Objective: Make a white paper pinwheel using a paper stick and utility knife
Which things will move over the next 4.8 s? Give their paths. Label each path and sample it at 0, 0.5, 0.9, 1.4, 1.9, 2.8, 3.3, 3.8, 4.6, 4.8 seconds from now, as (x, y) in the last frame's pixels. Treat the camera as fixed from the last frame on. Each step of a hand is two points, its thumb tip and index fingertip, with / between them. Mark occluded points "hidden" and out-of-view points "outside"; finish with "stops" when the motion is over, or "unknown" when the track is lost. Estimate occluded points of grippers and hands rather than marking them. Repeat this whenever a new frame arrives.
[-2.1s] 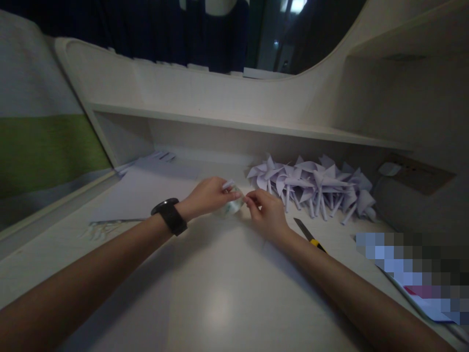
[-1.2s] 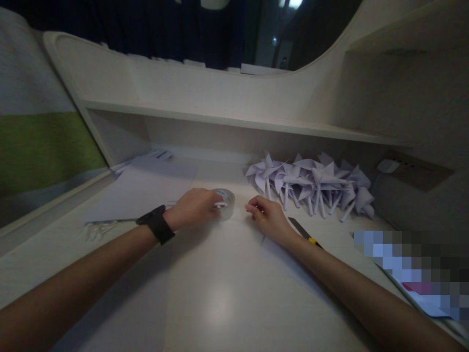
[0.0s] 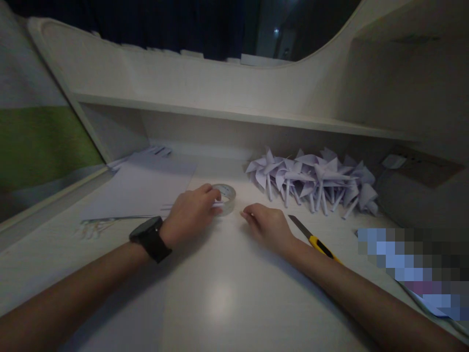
roll of clear tape: (224, 198) (219, 201) (219, 201) (219, 201) (219, 201) (216, 204) (215, 204) (214, 205) (211, 206) (210, 205)
rolled white paper stick: (194, 205) (202, 210) (208, 214) (195, 212) (199, 197) (219, 192) hidden hidden (203, 191) (202, 188)
yellow utility knife: (318, 244) (318, 244) (318, 244) (326, 254) (364, 312) (306, 225) (259, 214) (254, 219) (244, 194) (227, 193)
right hand: (245, 215)/(245, 218) (232, 231)/(231, 234) (247, 241)/(257, 242) (325, 263)/(328, 247) (257, 219)/(258, 212) (320, 241)/(313, 230) (275, 222)/(263, 213) (270, 226)/(257, 219) (234, 200)/(233, 200) (221, 200)/(223, 204)

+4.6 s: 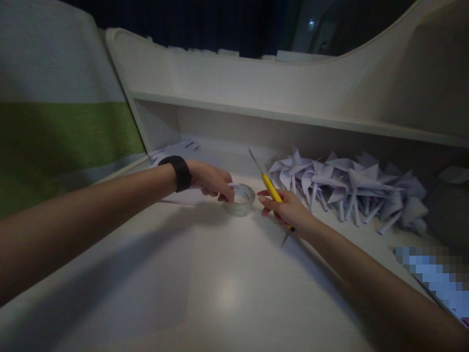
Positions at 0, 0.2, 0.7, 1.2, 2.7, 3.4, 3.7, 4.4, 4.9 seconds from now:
rolled white paper stick: (231, 185) (230, 182) (229, 175) hidden (211, 222) (238, 239) (237, 243) (239, 248) (246, 278)
yellow utility knife: (273, 192) (255, 189) (256, 187) (248, 185) (266, 196) (271, 206) (274, 202) (373, 283) (393, 308)
left hand: (230, 204)/(224, 201) (231, 198)/(225, 199) (226, 190)/(220, 188) unknown
right hand: (259, 198)/(257, 198) (245, 196)/(246, 201) (242, 199)/(247, 201) (238, 198)/(241, 200) (265, 201)/(272, 201) (276, 209)/(280, 203) (284, 206)/(282, 195) (394, 308)/(388, 284) (329, 286)/(311, 274)

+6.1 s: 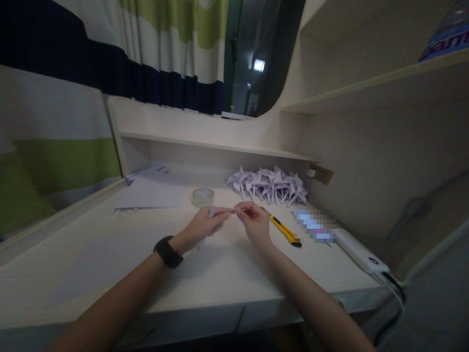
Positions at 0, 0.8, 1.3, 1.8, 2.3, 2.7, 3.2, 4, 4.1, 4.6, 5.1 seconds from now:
rolled white paper stick: (207, 223) (197, 218) (222, 211) (226, 220) (226, 220) (226, 221) (226, 220) (226, 219) (227, 219) (226, 223) (223, 230)
left hand: (231, 214)/(235, 215) (201, 191)/(206, 200) (215, 205)/(214, 206) (221, 219)/(221, 223) (222, 219)/(220, 225) (222, 218)/(221, 226) (225, 222)/(226, 224) (222, 220)/(223, 220) (222, 220)/(223, 221) (222, 223)/(222, 227) (224, 226)/(225, 230)
right hand: (236, 209)/(236, 212) (209, 227)/(219, 214) (235, 215)/(244, 197) (233, 221)/(237, 206) (231, 222)/(237, 206) (230, 222)/(235, 208) (230, 221)/(235, 210) (233, 219)/(238, 209) (233, 219)/(238, 209) (233, 218)/(234, 216) (226, 229)/(229, 228)

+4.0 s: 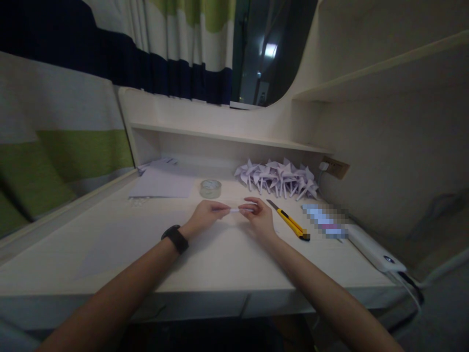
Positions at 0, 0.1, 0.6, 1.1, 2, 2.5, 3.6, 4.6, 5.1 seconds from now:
rolled white paper stick: (234, 210) (234, 210) (233, 214) (230, 220) (230, 221) (229, 222) (228, 216) stops
left hand: (229, 211)/(230, 211) (230, 211)/(230, 212) (230, 214)/(229, 218) (231, 217)/(232, 220) (233, 219)/(229, 226) (233, 220)/(231, 224) (231, 214)/(233, 216) (231, 214)/(231, 218) (230, 218)/(229, 215)
right hand: (240, 210)/(245, 200) (240, 210)/(245, 200) (240, 210)/(241, 208) (233, 220)/(236, 219) (232, 223)/(235, 218) (232, 221)/(235, 217) (235, 216)/(238, 217) stops

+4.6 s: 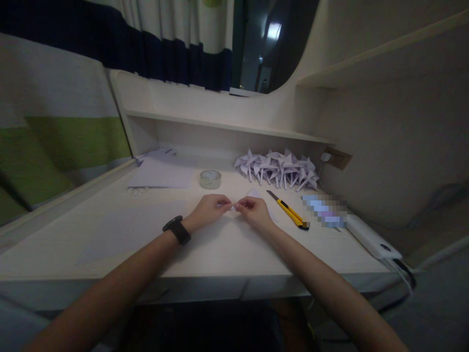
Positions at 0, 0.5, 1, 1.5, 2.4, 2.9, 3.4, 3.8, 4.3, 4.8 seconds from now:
right hand: (235, 205)/(237, 208) (235, 205)/(235, 208) (234, 206)/(233, 208) (236, 208)/(235, 202) (233, 204)/(228, 198) (234, 204)/(231, 201) (233, 203)/(231, 200) (235, 201)/(233, 202) (235, 202)/(233, 203) (234, 210)/(235, 212)

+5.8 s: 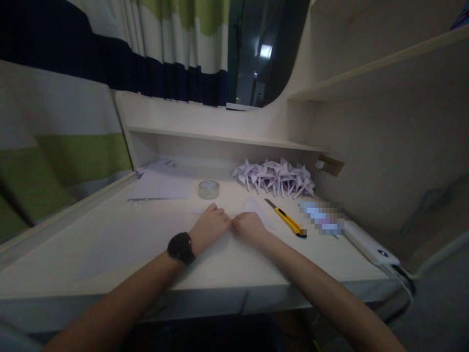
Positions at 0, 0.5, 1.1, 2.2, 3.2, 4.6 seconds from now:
rolled white paper stick: (226, 216) (226, 216) (226, 231) (229, 233) (226, 231) (226, 228)
left hand: (229, 224)/(225, 227) (225, 224)/(224, 228) (229, 235)/(223, 238) (231, 233)/(225, 241) (224, 231)/(221, 239) (222, 228)/(219, 232)
right hand: (235, 228)/(236, 229) (235, 228)/(235, 229) (227, 238)/(229, 241) (230, 236)/(233, 238) (232, 234)/(230, 234) (231, 229)/(232, 231)

